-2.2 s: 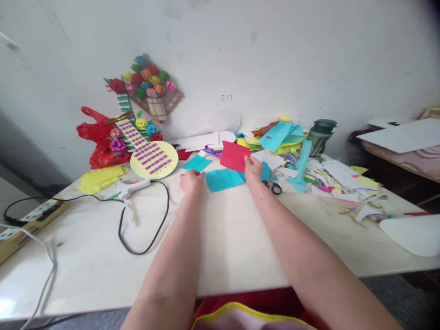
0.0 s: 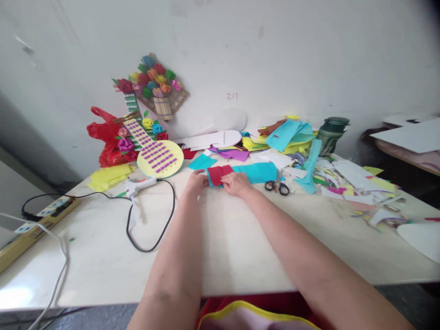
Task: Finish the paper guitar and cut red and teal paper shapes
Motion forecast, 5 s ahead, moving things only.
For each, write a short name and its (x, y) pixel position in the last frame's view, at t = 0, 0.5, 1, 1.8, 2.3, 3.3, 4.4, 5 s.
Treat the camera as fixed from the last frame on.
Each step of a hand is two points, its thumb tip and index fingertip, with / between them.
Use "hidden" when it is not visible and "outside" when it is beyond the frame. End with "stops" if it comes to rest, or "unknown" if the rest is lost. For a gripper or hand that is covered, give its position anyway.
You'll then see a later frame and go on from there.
left hand: (210, 178)/(205, 169) (209, 172)/(205, 169) (212, 178)/(205, 168) (208, 178)/(210, 173) (209, 178)/(210, 174) (206, 175)/(208, 168) (229, 181)/(228, 174) (230, 179)/(228, 172)
right hand: (225, 183)/(220, 183) (224, 184)/(219, 183) (218, 180)/(220, 180) (235, 175)/(233, 171) (241, 177)/(234, 174) (225, 183)/(226, 174) (254, 169)/(260, 166) (262, 165)/(258, 166)

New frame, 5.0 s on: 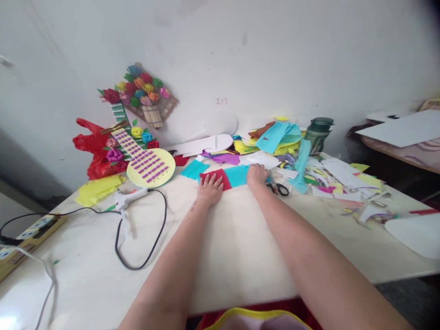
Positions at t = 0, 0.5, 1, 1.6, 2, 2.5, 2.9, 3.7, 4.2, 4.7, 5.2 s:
black-handled scissors: (276, 187) (276, 187) (281, 189) (287, 190) (285, 189) (279, 176) (270, 177) (235, 193) (223, 204) stops
left hand: (223, 185)/(221, 178) (225, 181)/(223, 174) (229, 180)/(231, 173) (228, 173)/(228, 168) (199, 182)/(199, 183) (200, 189)/(200, 188) stops
right hand: (254, 169)/(250, 169) (253, 166)/(251, 166) (263, 173)/(266, 171) (279, 184)/(280, 179) (279, 185)/(280, 177) (282, 176)/(282, 172) (272, 178)/(273, 177) (221, 180)/(229, 190) (213, 192)/(220, 204) stops

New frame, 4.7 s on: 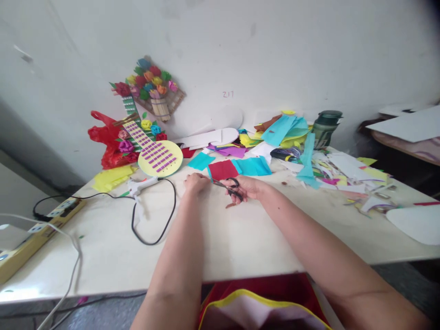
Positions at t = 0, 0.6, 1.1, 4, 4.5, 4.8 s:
black-handled scissors: (230, 188) (229, 188) (230, 188) (219, 191) stops
right hand: (221, 181)/(227, 194) (220, 181)/(226, 194) (219, 180)/(228, 194) (208, 184)/(217, 193) stops

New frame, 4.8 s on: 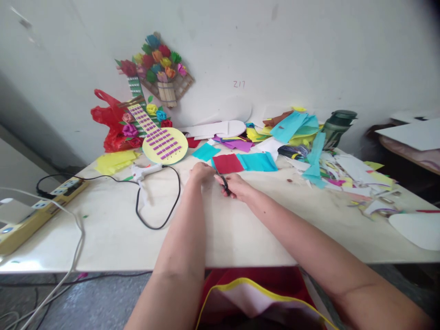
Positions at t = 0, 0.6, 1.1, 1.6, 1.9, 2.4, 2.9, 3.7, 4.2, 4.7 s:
black-handled scissors: (224, 182) (223, 181) (223, 181) (222, 177) (221, 177) (221, 176) (221, 176) (221, 175) (218, 174) (218, 176)
left hand: (216, 173)/(212, 171) (213, 170)/(212, 171) (212, 171)/(212, 171) (212, 171)/(212, 171) (212, 171)/(212, 171) (213, 171)/(212, 171) (210, 168)/(210, 168) (210, 169)/(207, 162) stops
right hand: (213, 175)/(221, 184) (212, 169)/(218, 180) (211, 170)/(218, 181) (210, 168)/(218, 179) (209, 167)/(217, 177) (209, 166)/(217, 176) (209, 165)/(217, 176) (209, 166)/(217, 177) (207, 163)/(214, 174) (206, 167)/(213, 175)

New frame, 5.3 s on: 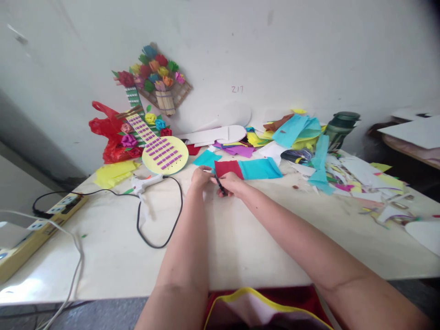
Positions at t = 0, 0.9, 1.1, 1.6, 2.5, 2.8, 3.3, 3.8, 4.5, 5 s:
black-handled scissors: (219, 184) (219, 181) (219, 182) (219, 183) (232, 168) (230, 170) (231, 170) (232, 170) (240, 161) (255, 169)
right hand: (207, 178)/(215, 185) (208, 168)/(215, 180) (208, 171)/(215, 181) (208, 172)/(215, 182) (224, 169)/(230, 173) (232, 175)/(234, 168) (234, 177)/(235, 169) (234, 177)/(235, 169) (240, 167)/(246, 162) (258, 171)/(259, 167)

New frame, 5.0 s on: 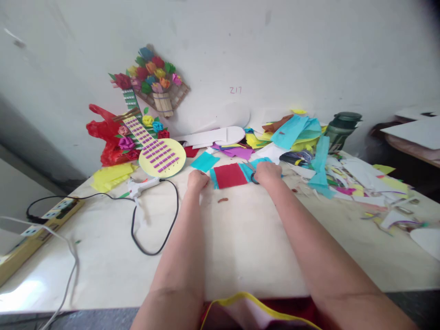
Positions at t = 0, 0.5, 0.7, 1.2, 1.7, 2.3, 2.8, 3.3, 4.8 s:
left hand: (207, 180)/(208, 180) (215, 178)/(214, 170) (213, 181)/(213, 172) (212, 180)/(215, 169) (217, 182)/(216, 171) stops
right hand: (256, 174)/(257, 170) (224, 176)/(226, 167) (223, 179)/(226, 169) (221, 181)/(223, 171) (222, 180)/(222, 170) (228, 178)/(230, 169) (227, 178)/(229, 169) unknown

